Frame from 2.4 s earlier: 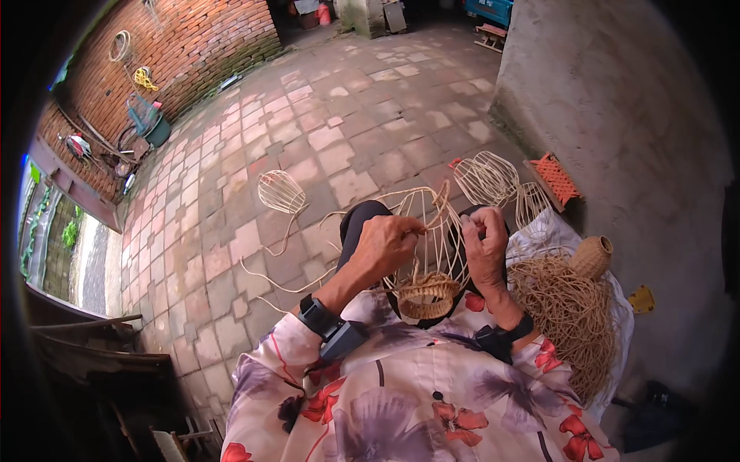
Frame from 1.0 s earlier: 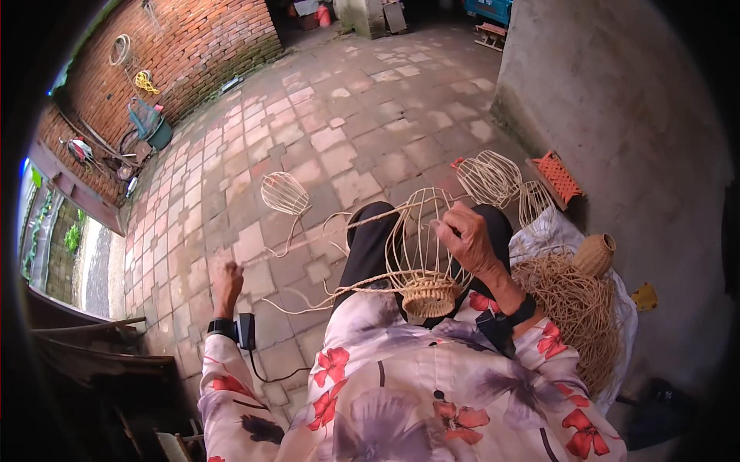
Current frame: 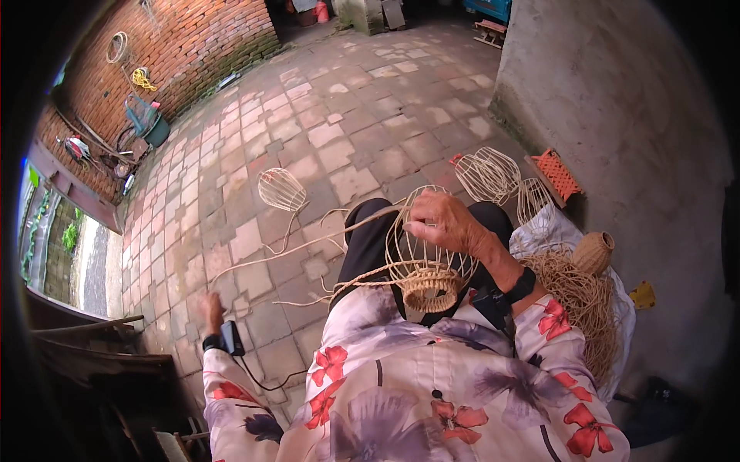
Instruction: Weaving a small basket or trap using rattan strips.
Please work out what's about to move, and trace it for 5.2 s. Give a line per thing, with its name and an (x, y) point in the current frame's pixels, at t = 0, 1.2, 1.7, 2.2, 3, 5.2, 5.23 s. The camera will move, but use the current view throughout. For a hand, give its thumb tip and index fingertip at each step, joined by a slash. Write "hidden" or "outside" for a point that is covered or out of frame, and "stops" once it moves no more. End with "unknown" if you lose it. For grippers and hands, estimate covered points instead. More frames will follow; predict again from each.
long rattan weaving strip: (289, 251) (324, 222) (374, 216) (399, 216) (394, 231) (403, 228) (404, 227)
left hand: (209, 308)/(205, 307) (319, 228)/(331, 227) (417, 241)/(415, 235) (381, 226)/(382, 225) (367, 231)/(365, 214) (389, 268)/(383, 266) (389, 266)/(382, 264)
right hand: (408, 230)/(414, 228) (415, 219)/(436, 223) (423, 221)/(439, 227) (446, 215)/(466, 227) (459, 223)/(467, 236) (430, 246)/(438, 245) (428, 247)/(438, 246)

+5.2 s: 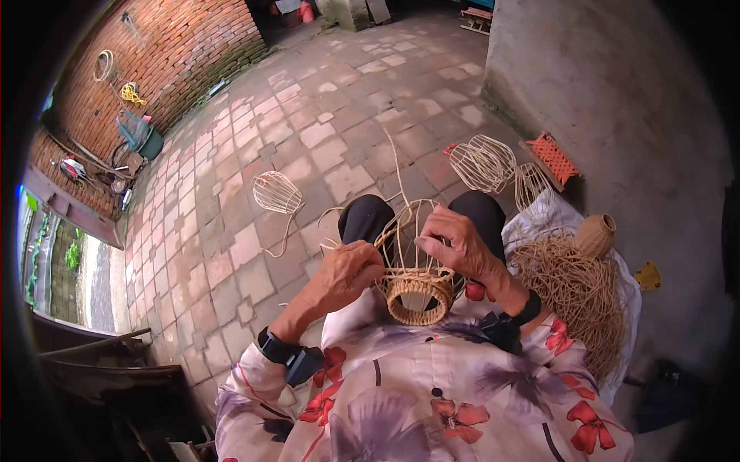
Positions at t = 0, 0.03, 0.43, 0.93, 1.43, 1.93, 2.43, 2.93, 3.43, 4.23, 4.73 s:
partly woven basket frame: (419, 263) (419, 263) (418, 263) (419, 263) (423, 263) (422, 245) (423, 249) (427, 246) (427, 245) (418, 239) (420, 231)
long rattan weaving strip: (393, 225) (394, 225) (373, 232) (354, 258) (330, 240) (289, 257) (406, 197) (411, 205) (419, 213) (424, 227) (332, 203)
left hand: (382, 267)/(375, 265) (381, 265)/(374, 263) (362, 264)/(354, 265) (325, 299)/(316, 305) (286, 254)/(294, 253) (249, 221)/(252, 222) (402, 231)/(398, 232) (394, 216)/(392, 208) (392, 234)/(387, 234) (401, 240)/(413, 225) (267, 222)/(267, 210)
right hand: (421, 242)/(430, 240) (420, 243)/(429, 241) (419, 244)/(433, 244) (421, 238)/(439, 239) (412, 235)/(414, 229) (429, 224)/(441, 229) (435, 229)/(448, 236) (452, 222)/(461, 231) (460, 219)/(463, 230) (433, 250)/(450, 252) (447, 231)/(463, 236)

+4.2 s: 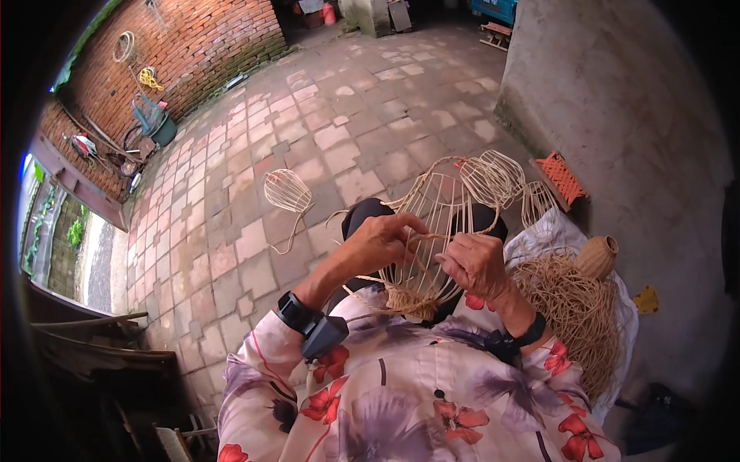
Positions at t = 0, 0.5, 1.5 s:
long rattan weaving strip: (432, 236) (344, 206) (382, 283)
left hand: (409, 247)/(422, 234) (278, 219)/(279, 207) (393, 256)/(388, 257)
right hand: (440, 259)/(456, 262) (455, 242)/(470, 248) (453, 233)/(466, 242)

